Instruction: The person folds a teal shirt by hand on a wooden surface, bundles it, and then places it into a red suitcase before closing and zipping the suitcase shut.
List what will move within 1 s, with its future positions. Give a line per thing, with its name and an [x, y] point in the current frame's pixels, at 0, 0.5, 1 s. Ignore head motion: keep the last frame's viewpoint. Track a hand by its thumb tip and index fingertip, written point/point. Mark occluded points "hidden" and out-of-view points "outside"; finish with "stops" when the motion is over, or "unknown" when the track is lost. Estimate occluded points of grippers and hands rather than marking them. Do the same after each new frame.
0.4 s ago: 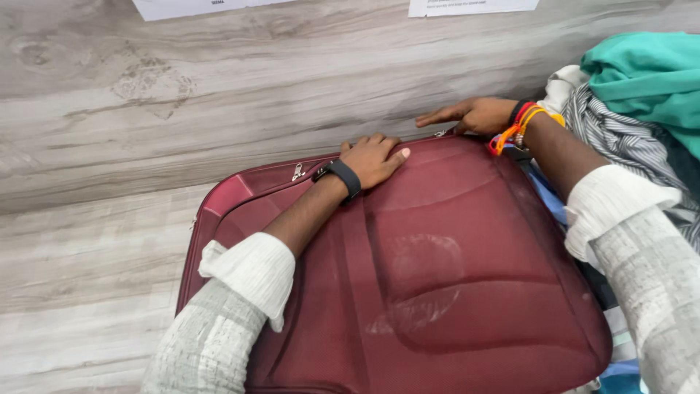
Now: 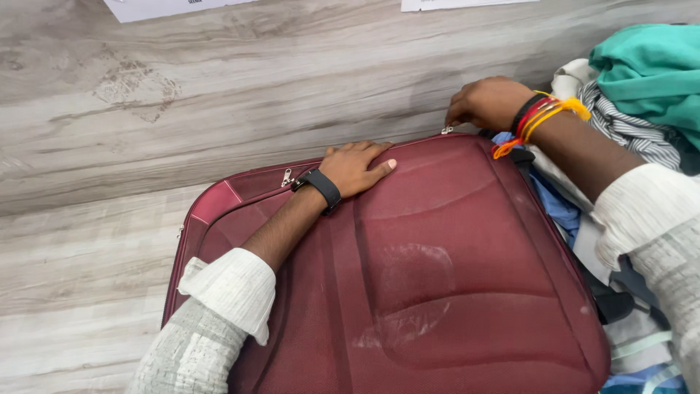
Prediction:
silver suitcase zipper pull: [447, 129] [549, 193] [637, 359]
right hand: [464, 124]/[452, 124] [583, 202]/[558, 192] [646, 364]/[638, 342]

